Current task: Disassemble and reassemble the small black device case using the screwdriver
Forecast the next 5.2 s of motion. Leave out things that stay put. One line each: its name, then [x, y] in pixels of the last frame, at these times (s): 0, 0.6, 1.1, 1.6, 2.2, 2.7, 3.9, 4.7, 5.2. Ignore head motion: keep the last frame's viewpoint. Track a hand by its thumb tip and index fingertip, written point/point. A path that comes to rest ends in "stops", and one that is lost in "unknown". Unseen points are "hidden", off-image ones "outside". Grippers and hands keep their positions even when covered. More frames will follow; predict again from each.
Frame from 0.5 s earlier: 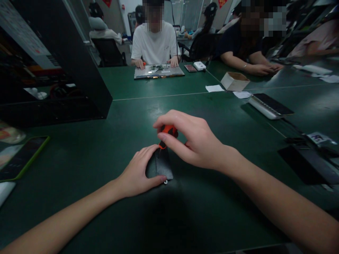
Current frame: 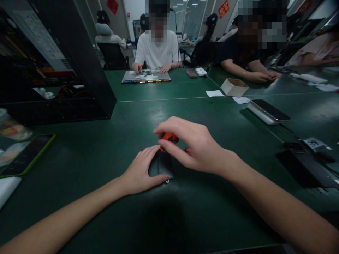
orange and black screwdriver: [166, 142] [168, 137] [165, 140] [171, 143] hidden hidden [163, 136] [167, 135] [170, 134]
left hand: [168, 176]/[165, 147] [169, 177]/[164, 147] [168, 176]/[165, 148] [168, 176]/[163, 147] [166, 175]/[163, 147] [170, 168]/[169, 147] [171, 172]/[167, 146] stops
right hand: [163, 142]/[154, 138] [164, 137]/[157, 130] [160, 143]/[148, 135] [167, 142]/[160, 135] [154, 136]/[156, 134] [175, 153]/[163, 153] [159, 139]/[148, 139] [159, 137]/[145, 135] [163, 135]/[165, 132]

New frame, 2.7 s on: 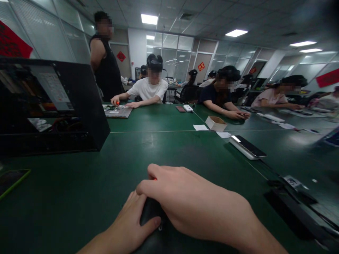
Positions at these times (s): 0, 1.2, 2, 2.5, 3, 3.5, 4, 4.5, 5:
orange and black screwdriver: hidden [152, 183] [156, 182] [160, 179] [169, 191] [169, 189] [170, 186] [172, 207] [168, 208]
left hand: [160, 217]/[161, 189] [161, 224]/[159, 187] [160, 225]/[156, 185] [159, 227]/[155, 186] [159, 229]/[155, 186] [158, 228]/[155, 186] [159, 229]/[155, 186] [159, 230]/[155, 187] [160, 229]/[157, 190]
right hand: [164, 204]/[152, 205] [148, 187]/[137, 186] [149, 185]/[135, 182] [152, 182]/[155, 176] [162, 192]/[167, 189] [162, 191]/[167, 187] [160, 179]/[170, 175] [175, 208]/[168, 212] [169, 218]/[162, 217]

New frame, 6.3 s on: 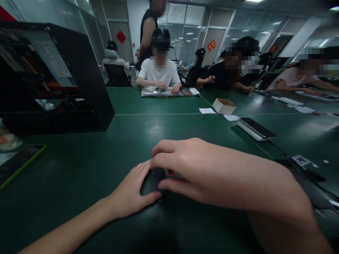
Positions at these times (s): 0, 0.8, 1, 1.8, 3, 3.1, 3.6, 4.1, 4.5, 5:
orange and black screwdriver: [171, 172] [177, 185] [179, 187] [181, 173] [186, 176] [185, 175] [181, 167] [190, 178] [188, 178] [181, 178]
black device cover: [158, 181] [152, 188] [152, 189] [148, 186] [149, 187] [149, 186] [149, 188] [149, 187] [150, 186] [147, 180]
black case base with green circuit board: [157, 183] [151, 191] [152, 192] [150, 188] [151, 190] [151, 189] [150, 191] [151, 190] [151, 189] [149, 183]
left hand: [162, 193]/[161, 164] [157, 211]/[153, 169] [159, 205]/[153, 176] [156, 194]/[156, 181] [157, 195]/[160, 180] [157, 195]/[160, 180] [157, 194]/[159, 178] [157, 194]/[158, 179] [157, 193]/[158, 178] [156, 186]/[155, 171]
right hand: [166, 176]/[158, 176] [187, 188]/[188, 193] [187, 191]/[187, 196] [185, 176]/[183, 178] [186, 183]/[182, 185] [185, 183]/[181, 185] [178, 179]/[180, 174] [178, 185]/[190, 187] [176, 184]/[189, 178] [168, 183]/[180, 182]

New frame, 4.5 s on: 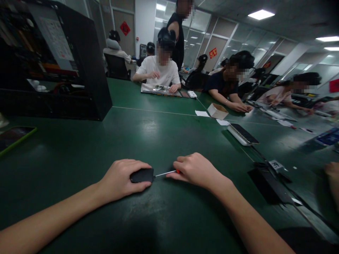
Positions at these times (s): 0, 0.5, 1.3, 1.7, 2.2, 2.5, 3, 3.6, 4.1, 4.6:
orange and black screwdriver: [179, 171] [171, 172] [164, 172] [163, 172] [171, 176] [172, 173] [173, 167] [171, 169] [152, 173] [152, 172]
black device cover: [141, 176] [140, 170] [144, 164] [144, 162] [149, 171] [147, 172] [147, 168] stops
black case base with green circuit board: [142, 179] [141, 173] [146, 170] [146, 168] [150, 179] [150, 179] [149, 176] stops
left hand: [148, 183]/[150, 170] [148, 176]/[148, 163] [146, 169]/[149, 154] [147, 168]/[147, 154] [149, 179]/[152, 166] [148, 179]/[152, 167] [148, 177]/[151, 164] [147, 177]/[151, 163] [148, 177]/[151, 163] [147, 174]/[150, 161]
right hand: [167, 175]/[179, 172] [159, 174]/[170, 176] [159, 173]/[156, 167] [158, 174]/[154, 166] [166, 178]/[162, 173] [164, 179]/[159, 170] [168, 174]/[165, 167] [170, 174]/[166, 169] [158, 183]/[152, 174] [157, 179]/[151, 171]

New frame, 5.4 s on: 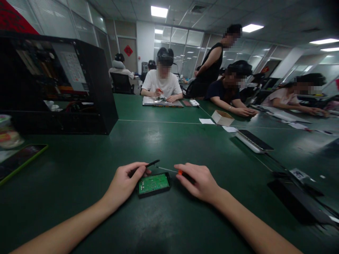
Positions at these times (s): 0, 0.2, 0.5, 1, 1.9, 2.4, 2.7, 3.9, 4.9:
orange and black screwdriver: [182, 173] [177, 171] [169, 166] [178, 181] stops
black device cover: [147, 166] [144, 164] [147, 170] [146, 173] [148, 172] [157, 181] [153, 186] [261, 157] [260, 157]
black case base with green circuit board: [154, 185] [154, 185] [154, 185] [153, 187] [256, 154] [271, 166] stops
left hand: [147, 167]/[151, 169] [145, 161]/[146, 175] [147, 167]/[146, 172] [144, 169]/[141, 172] [149, 170]/[148, 168] [153, 180]/[156, 176] [155, 188]/[151, 191] [154, 187]/[160, 190] [155, 189]/[161, 192]
right hand: [179, 177]/[174, 169] [177, 173]/[170, 166] [176, 175]/[170, 172] [159, 207]/[156, 176] [258, 159]/[263, 160] [194, 154]/[189, 145] [159, 195]/[146, 184] [258, 155]/[259, 152] [265, 158]/[257, 152]

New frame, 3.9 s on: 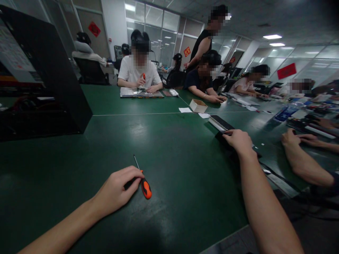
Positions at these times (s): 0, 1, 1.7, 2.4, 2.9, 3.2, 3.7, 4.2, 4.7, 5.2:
orange and black screwdriver: [143, 181] [143, 181] [143, 181] [144, 179] [143, 179] [141, 175] [138, 181] [149, 175] [163, 156] [165, 159]
dark gray device case: [243, 166] [243, 166] [243, 166] [243, 166] [207, 166] [189, 167] [147, 213] [147, 213] [151, 201] [146, 187]
left hand: [139, 179]/[145, 180] [140, 180]/[146, 181] [140, 180]/[146, 182] [138, 180]/[146, 177] [140, 179]/[146, 176] [137, 177]/[144, 172] [136, 177]/[146, 171] [138, 177]/[144, 168] [145, 190]/[149, 180] [147, 204]/[147, 164]
right hand: [223, 135]/[224, 134] [228, 137]/[223, 133] [228, 138]/[224, 136] [237, 141]/[241, 144] unknown

